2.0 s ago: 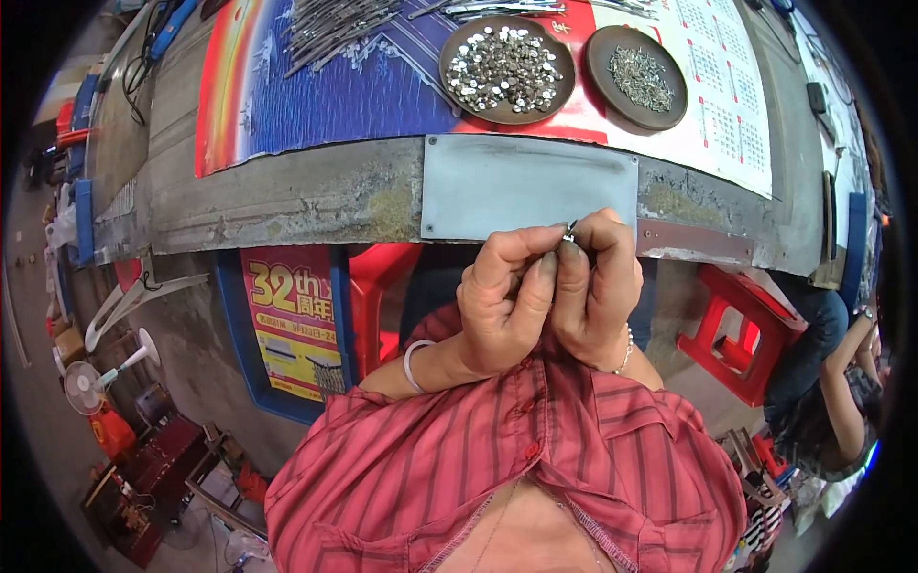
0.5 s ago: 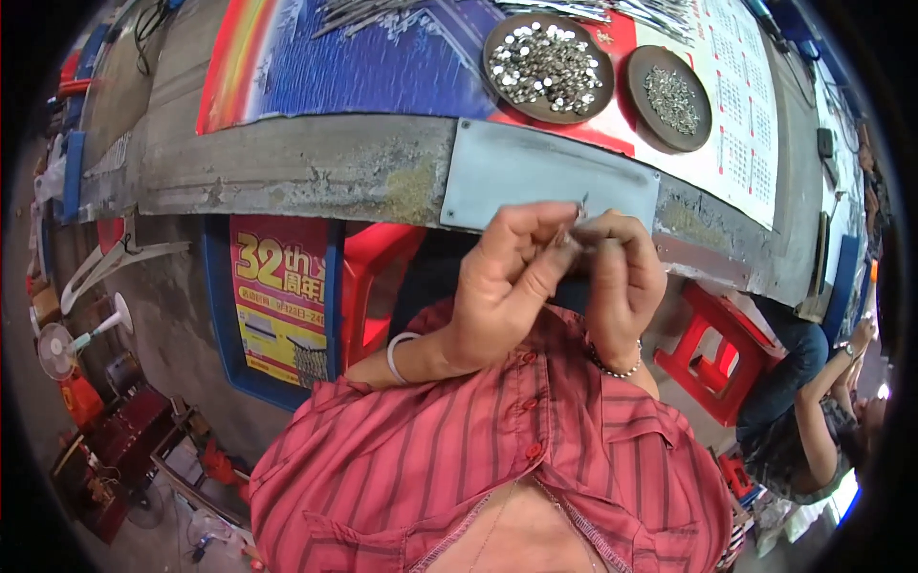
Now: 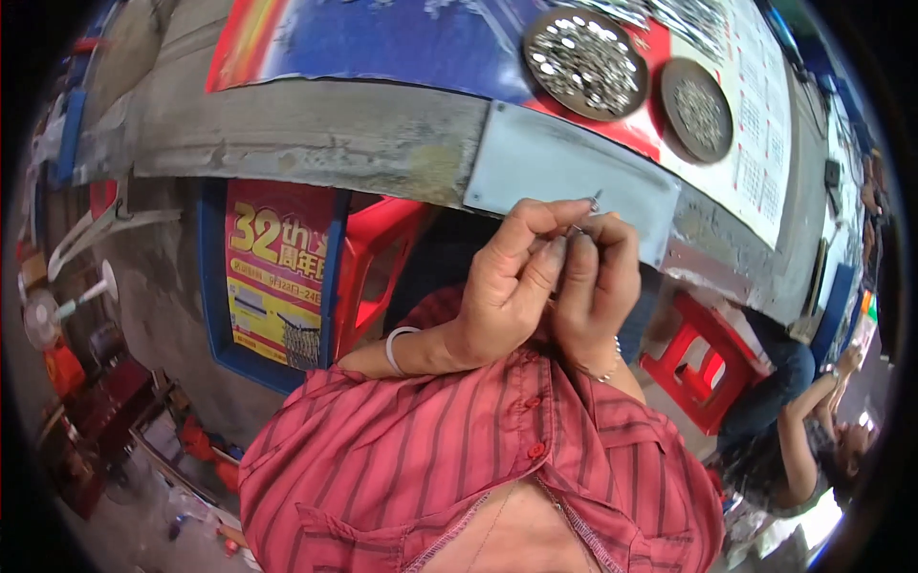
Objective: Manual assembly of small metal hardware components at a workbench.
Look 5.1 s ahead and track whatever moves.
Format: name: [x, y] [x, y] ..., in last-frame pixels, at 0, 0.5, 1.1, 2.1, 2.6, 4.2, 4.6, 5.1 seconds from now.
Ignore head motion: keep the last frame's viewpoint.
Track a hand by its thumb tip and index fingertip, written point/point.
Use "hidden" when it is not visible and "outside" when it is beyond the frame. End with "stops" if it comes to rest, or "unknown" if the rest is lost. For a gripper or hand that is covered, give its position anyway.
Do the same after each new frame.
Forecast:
slim metal tool handle: [582, 216] [468, 247] [292, 329] hidden hidden hidden hidden hidden
slim metal tool handle: hidden hidden hidden hidden outside [578, 238] [580, 237] [587, 234]
left hand: [563, 247]/[578, 202] [445, 278]/[429, 246] [290, 327]/[288, 322] [636, 316]/[660, 306] outside [562, 255]/[579, 232] [565, 252]/[579, 228] [572, 247]/[584, 227]
right hand: [573, 235]/[580, 231] [504, 205]/[487, 198] [415, 284]/[430, 260] [538, 318]/[526, 302] [529, 297]/[531, 283] [722, 116]/[725, 116] [722, 119]/[720, 96] [726, 104]/[718, 109]

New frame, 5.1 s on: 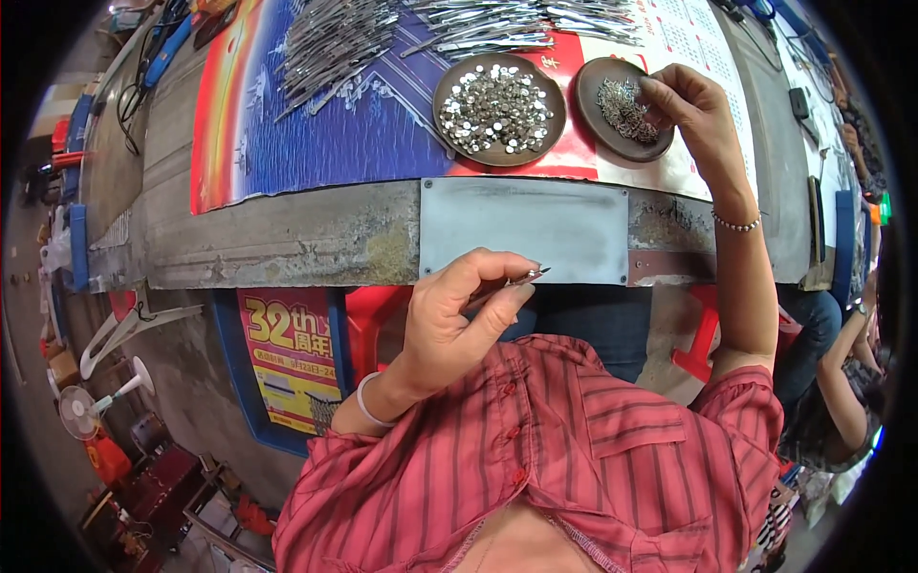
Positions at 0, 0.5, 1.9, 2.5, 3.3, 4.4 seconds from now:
slim metal tool handle: [528, 275] [553, 291] [561, 321] [504, 247] [506, 221] [542, 256]
left hand: [516, 291]/[523, 269] [536, 300]/[538, 282] [549, 333]/[525, 317] [487, 261]/[496, 239] [495, 249]/[504, 212] [531, 286]/[531, 248]
right hand: [647, 82]/[643, 90] [595, 243]/[581, 243] [551, 321]/[550, 302] [548, 205]/[529, 172] [526, 246]/[524, 233] [536, 262]/[549, 246]

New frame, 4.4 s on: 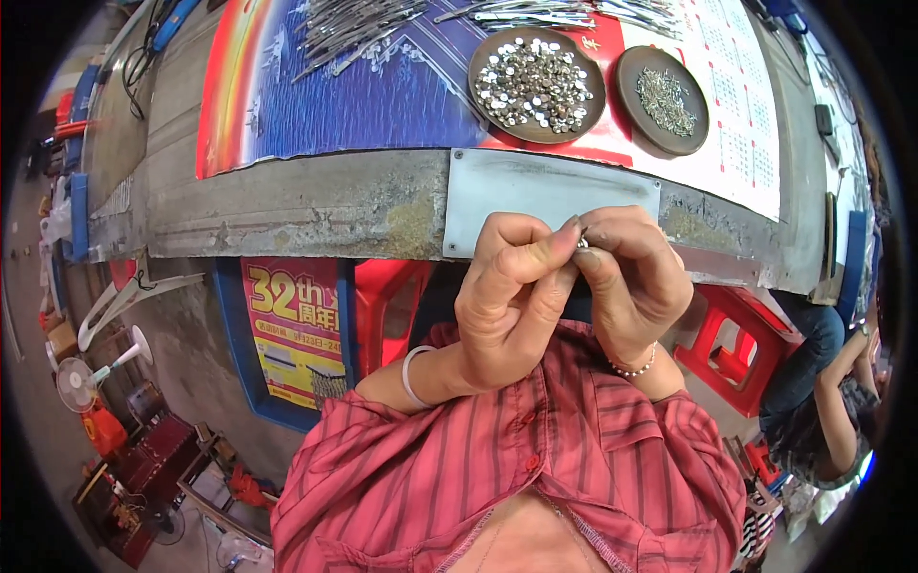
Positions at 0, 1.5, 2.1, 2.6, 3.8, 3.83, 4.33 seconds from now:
slim metal tool handle: [581, 241] [592, 243] [582, 223] [587, 232] [577, 263] [576, 264] [575, 273]
left hand: [564, 271]/[571, 231] [566, 274]/[593, 224] [559, 257]/[575, 202] [568, 260]/[587, 211] [551, 289]/[577, 251] [553, 289]/[579, 250] [550, 296]/[574, 265]
right hand: [575, 246]/[589, 231] [580, 255]/[599, 242] [611, 226]/[600, 202] [587, 252]/[607, 244] [573, 271]/[584, 268] [571, 274]/[582, 270] [567, 284]/[579, 271]

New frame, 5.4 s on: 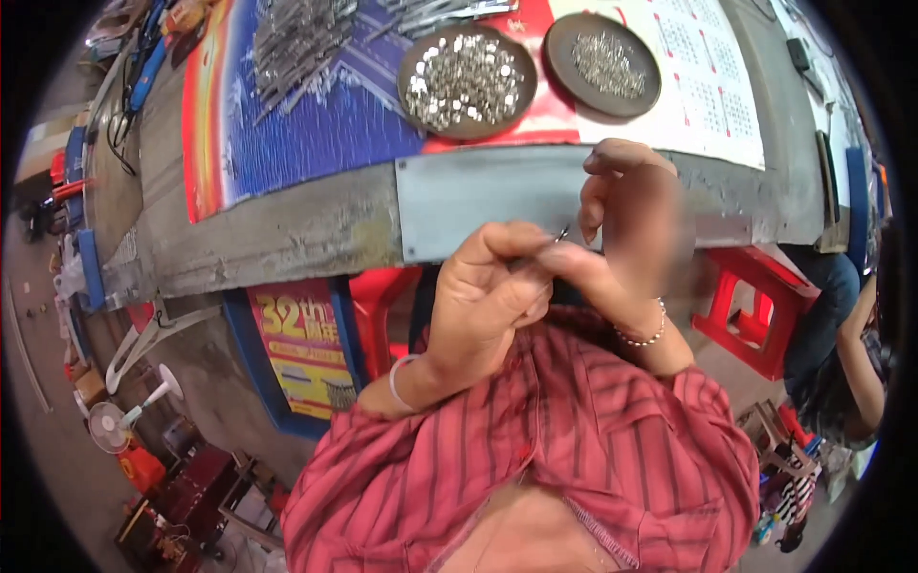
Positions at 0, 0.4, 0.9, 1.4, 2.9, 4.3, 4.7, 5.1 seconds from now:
slim metal tool handle: [559, 236] [539, 197] [553, 167] [519, 171] [559, 224] [523, 237] [540, 264] [389, 359]
left hand: [536, 277]/[537, 246] [521, 213]/[537, 190] [541, 190]/[564, 171] [482, 188]/[512, 167] [536, 256]/[547, 214] [509, 269]/[509, 219] [527, 295]/[514, 245] [455, 322]/[434, 284]
right hand: [541, 242]/[605, 154] [646, 214]/[653, 214] [637, 219]/[648, 216] [639, 214]/[648, 215] [552, 237]/[570, 225] [514, 251]/[525, 247] [561, 253]/[554, 234] [508, 267]/[475, 280]

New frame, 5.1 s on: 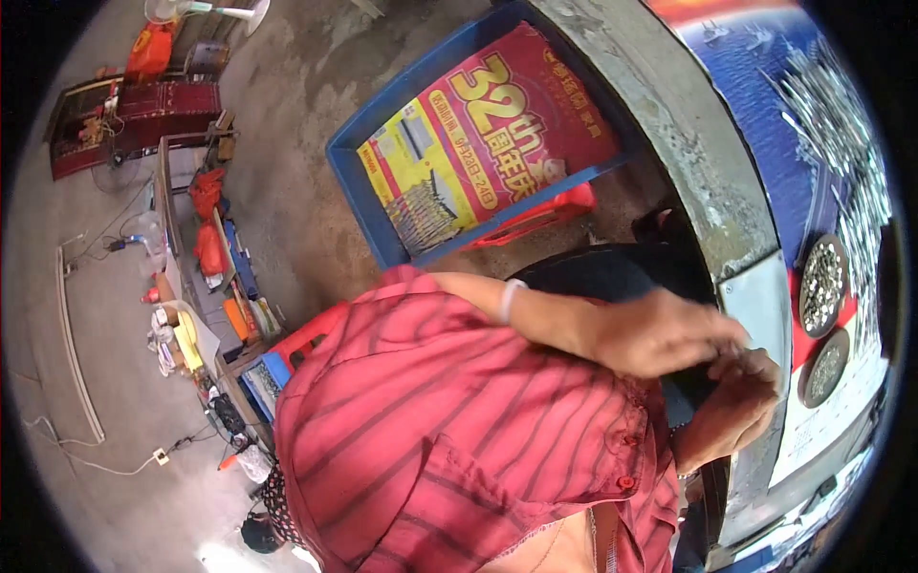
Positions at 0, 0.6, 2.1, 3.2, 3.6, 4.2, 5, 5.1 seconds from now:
slim metal tool handle: [581, 270] [414, 181] hidden hidden hidden hidden hidden hidden
left hand: [704, 357]/[741, 337] [413, 177]/[417, 173] [401, 177]/[406, 171] [784, 132]/[789, 123] [793, 154]/[792, 144] [762, 91]/[765, 90] [767, 93]/[775, 94] [782, 109]/[788, 109]
right hand: [773, 398]/[741, 364] [674, 319]/[681, 315] [672, 347]/[684, 335] [738, 392]/[747, 398] [738, 389]/[747, 395] [730, 372]/[742, 381] [728, 377]/[740, 381] [733, 385]/[745, 390]

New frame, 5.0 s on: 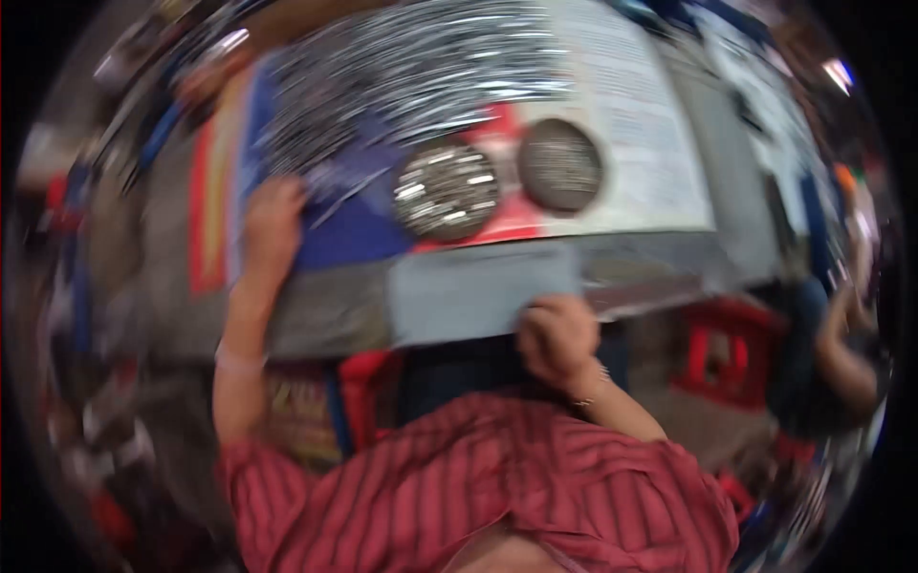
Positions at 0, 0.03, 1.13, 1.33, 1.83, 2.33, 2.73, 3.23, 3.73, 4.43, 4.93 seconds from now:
slim metal tool handle: hidden hidden [389, 299] [465, 345] [483, 345] [493, 334] [510, 336] [512, 343] [506, 346] [492, 345] [465, 337]
left hand: [275, 219]/[276, 209] [286, 208]/[285, 201] [377, 312]/[382, 286] [455, 359]/[463, 337] [477, 360]/[486, 342] [485, 350]/[491, 333] [494, 346]/[495, 334] [489, 360]/[489, 347] [485, 355]/[486, 346] [479, 370]/[478, 352] [452, 344]/[450, 325]
right hand: [511, 329]/[513, 322] [521, 324]/[524, 316] [585, 218]/[586, 199] [570, 177]/[568, 160] [562, 153]/[564, 150] [571, 145]/[562, 139] [553, 231]/[543, 233] [511, 322]/[514, 330] [505, 336]/[518, 331] [507, 341]/[510, 334] [477, 355]/[476, 332]

